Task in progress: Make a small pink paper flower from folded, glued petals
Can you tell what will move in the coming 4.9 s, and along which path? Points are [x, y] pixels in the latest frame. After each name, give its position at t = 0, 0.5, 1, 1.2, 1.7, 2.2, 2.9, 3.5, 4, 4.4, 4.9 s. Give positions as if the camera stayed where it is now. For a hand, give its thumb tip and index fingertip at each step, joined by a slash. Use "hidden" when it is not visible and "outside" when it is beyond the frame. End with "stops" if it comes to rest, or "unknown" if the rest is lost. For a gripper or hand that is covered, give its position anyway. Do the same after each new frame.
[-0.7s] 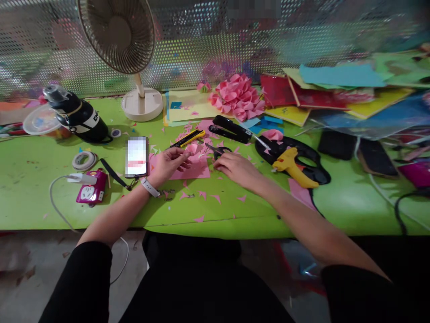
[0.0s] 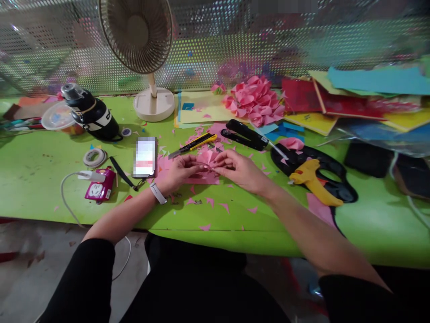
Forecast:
folded pink paper petal: [203, 164] [205, 167] [206, 167] [206, 167] [206, 165] [206, 163] [207, 164] [208, 163] [208, 163] [211, 165] [211, 166]
small pink paper flower: [208, 158] [211, 162] [212, 161] [211, 161] [210, 160] [210, 160] [210, 163] [209, 162] [210, 163] [214, 164] [215, 166]
left hand: [206, 167]/[202, 164] [211, 171]/[203, 167] [210, 173]/[202, 167] [210, 173]/[202, 166] [209, 170]/[201, 165] [207, 166]/[205, 166] [207, 173]/[209, 173] [206, 174]/[207, 173] [207, 174]/[207, 173] stops
right hand: [211, 170]/[214, 165] [213, 172]/[215, 170] [212, 174]/[212, 171] [213, 174]/[212, 172] [210, 171]/[215, 170] [213, 172]/[215, 169] [216, 171]/[217, 164] [217, 170]/[217, 165] [216, 173]/[216, 164] [220, 169]/[216, 161] [222, 171]/[214, 164]

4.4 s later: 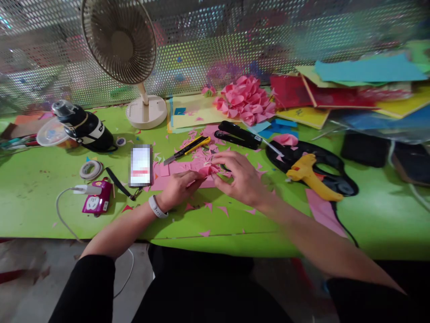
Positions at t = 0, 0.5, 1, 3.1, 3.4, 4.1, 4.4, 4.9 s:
folded pink paper petal: [204, 171] [205, 172] [205, 175] hidden [203, 98] stops
small pink paper flower: [208, 170] [209, 171] [209, 174] hidden [203, 98] stops
pink paper strip: [186, 172] [186, 172] [186, 172] [186, 172] [186, 172] [198, 161] [201, 178] [194, 184]

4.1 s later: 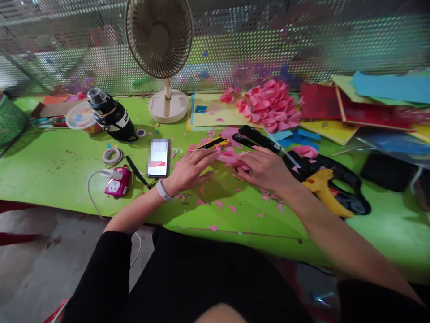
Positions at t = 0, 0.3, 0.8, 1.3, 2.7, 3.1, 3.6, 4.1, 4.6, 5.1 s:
pink paper strip: [216, 160] [215, 176] [207, 180] [210, 183] [213, 179] stops
black scissors: [243, 160] [243, 160] [243, 160] [250, 155] stops
left hand: [214, 174]/[222, 157] [200, 181]/[205, 179] [192, 190]/[196, 188] [191, 193]/[197, 190] [215, 215]/[216, 181] [214, 213]/[215, 180] [214, 212]/[215, 180] stops
right hand: [236, 169]/[233, 165] [235, 192]/[229, 181] [230, 195]/[219, 185] [226, 185]/[221, 164] [228, 178]/[229, 179] [227, 177]/[229, 179] stops

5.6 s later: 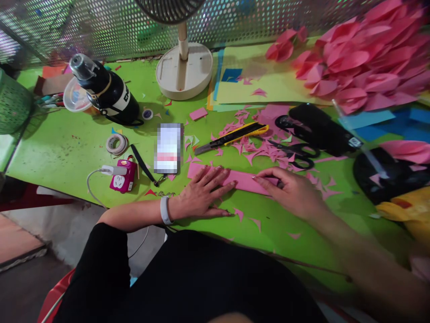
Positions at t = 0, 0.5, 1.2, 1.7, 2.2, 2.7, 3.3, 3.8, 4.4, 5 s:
pink paper strip: [232, 179] [233, 178] [231, 176] [231, 176] [229, 177] [228, 179] [230, 182] [225, 180] [216, 173] [218, 174]
right hand: [254, 179]/[256, 182] [255, 178]/[256, 181] [254, 173]/[255, 179] [257, 171]/[258, 175] [223, 216]/[230, 179] [247, 222]/[263, 189] [215, 210]/[215, 178] [252, 219]/[257, 189] [239, 210]/[240, 180] [228, 185]/[232, 185]

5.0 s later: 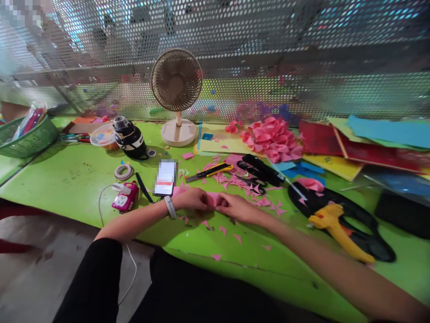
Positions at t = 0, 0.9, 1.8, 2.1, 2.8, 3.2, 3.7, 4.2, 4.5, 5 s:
pink paper strip: [207, 197] [208, 197] [212, 198] [210, 198] [205, 197] [202, 196] [174, 188] [186, 188] stops
yellow and black utility knife: [210, 172] [210, 172] [210, 172] [210, 172] [210, 172] [210, 172] [210, 172] [210, 173] [225, 172] [241, 193]
smartphone with lit screen: [165, 178] [165, 178] [165, 178] [165, 178] [167, 173] [167, 163] stops
left hand: [215, 212]/[207, 212] [214, 205]/[212, 206] [203, 204]/[199, 206] [191, 202]/[187, 204] [178, 194]/[168, 199] [194, 202]/[194, 189] [180, 227]/[185, 196] [183, 227]/[187, 198] [192, 230]/[196, 200] [200, 223]/[203, 191]
right hand: [215, 207]/[218, 208] [215, 205]/[222, 206] [223, 210]/[230, 205] [226, 211]/[233, 206] [223, 210]/[234, 207] [214, 209]/[225, 205] [213, 209]/[221, 204] [216, 172]/[209, 170] [231, 178]/[231, 173] [242, 199]/[245, 192]

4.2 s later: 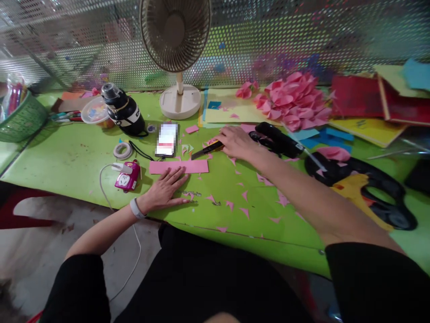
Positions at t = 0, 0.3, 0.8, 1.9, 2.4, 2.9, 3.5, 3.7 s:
yellow and black utility knife: [215, 146] [232, 144] [249, 166] [248, 165] [246, 170] [253, 165] [249, 167] [249, 167]
left hand: [187, 203]/[190, 174] [196, 206]/[199, 176] [204, 199]/[207, 167] unknown
right hand: [221, 145]/[214, 143] [238, 151]/[239, 144] [249, 172]/[253, 164] [249, 171]/[253, 165] [247, 175]/[247, 168] [254, 171]/[256, 166] [250, 172]/[254, 167] [250, 173]/[252, 168]

